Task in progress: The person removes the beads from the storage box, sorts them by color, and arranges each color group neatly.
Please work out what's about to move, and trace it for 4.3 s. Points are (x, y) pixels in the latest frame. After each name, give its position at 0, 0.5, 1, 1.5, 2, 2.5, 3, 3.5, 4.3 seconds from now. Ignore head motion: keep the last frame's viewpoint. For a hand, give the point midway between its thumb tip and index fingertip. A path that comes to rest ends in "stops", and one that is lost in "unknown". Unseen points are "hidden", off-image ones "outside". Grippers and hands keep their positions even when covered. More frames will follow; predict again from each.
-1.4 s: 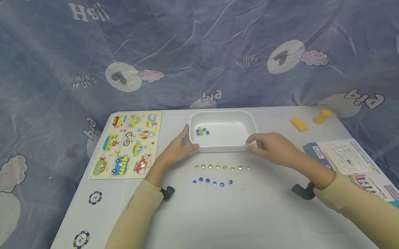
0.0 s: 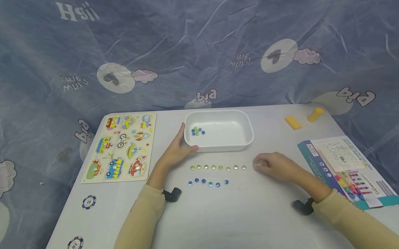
blue glass bead: (203, 132) (203, 132) (203, 132) (203, 132) (203, 132) (203, 132) (202, 132) (203, 130) (231, 155)
right hand: (260, 167) (259, 167) (260, 168) (249, 141) (206, 142) (202, 145) (208, 132) (208, 131) (237, 158)

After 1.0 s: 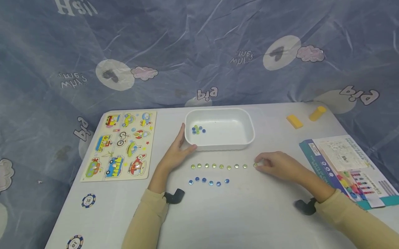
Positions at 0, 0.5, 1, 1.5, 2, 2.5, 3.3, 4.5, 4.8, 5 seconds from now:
blue glass bead: (204, 131) (204, 131) (204, 131) (203, 131) (203, 131) (204, 129) (233, 155) (238, 179) stops
right hand: (261, 167) (251, 140) (207, 141) (202, 144) (209, 131) (209, 130) (239, 158) (242, 181) (241, 173) (237, 160)

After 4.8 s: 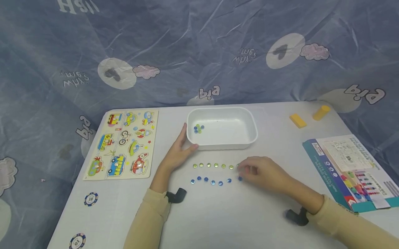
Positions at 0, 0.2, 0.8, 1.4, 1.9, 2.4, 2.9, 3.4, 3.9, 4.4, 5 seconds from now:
yellow-green glass bead: (199, 131) (199, 131) (199, 131) (199, 131) (199, 130) (202, 126) (243, 134) (265, 154) (266, 162) stops
right hand: (243, 173) (239, 160) (214, 130) (205, 132) (204, 133) (207, 125) (248, 137) (270, 156) (272, 164) (272, 162) (244, 132)

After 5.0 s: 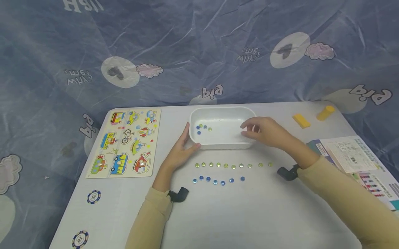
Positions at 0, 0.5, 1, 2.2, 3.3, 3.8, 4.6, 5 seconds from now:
yellow-green glass bead: (210, 129) (210, 129) (208, 129) (258, 136) (277, 163) stops
right hand: (247, 132) (219, 129) (213, 131) (262, 137) (281, 164) (273, 143) (208, 128) (202, 134)

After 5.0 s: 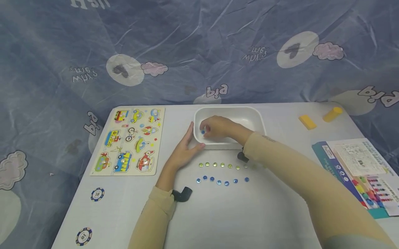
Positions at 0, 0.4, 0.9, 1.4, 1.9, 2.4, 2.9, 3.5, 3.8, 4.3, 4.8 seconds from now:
blue glass bead: (203, 132) (203, 131) (203, 126) (237, 136) (259, 175) (258, 179) stops
right hand: (207, 133) (208, 133) (208, 129) (241, 140) (264, 177) (262, 182) (263, 174) (232, 129) (220, 127) (214, 127) (214, 127)

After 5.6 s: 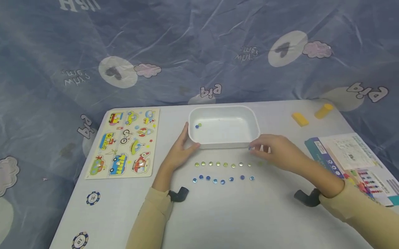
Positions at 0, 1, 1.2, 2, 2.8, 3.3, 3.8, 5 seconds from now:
blue glass bead: (251, 148) (262, 177) stops
yellow-green glass bead: (199, 124) (199, 124) (199, 124) (199, 124) (200, 125) (202, 124) (244, 124) (286, 161)
right hand: (254, 152) (266, 178) (266, 176) (222, 125) (204, 125) (206, 126) (248, 125) (290, 161)

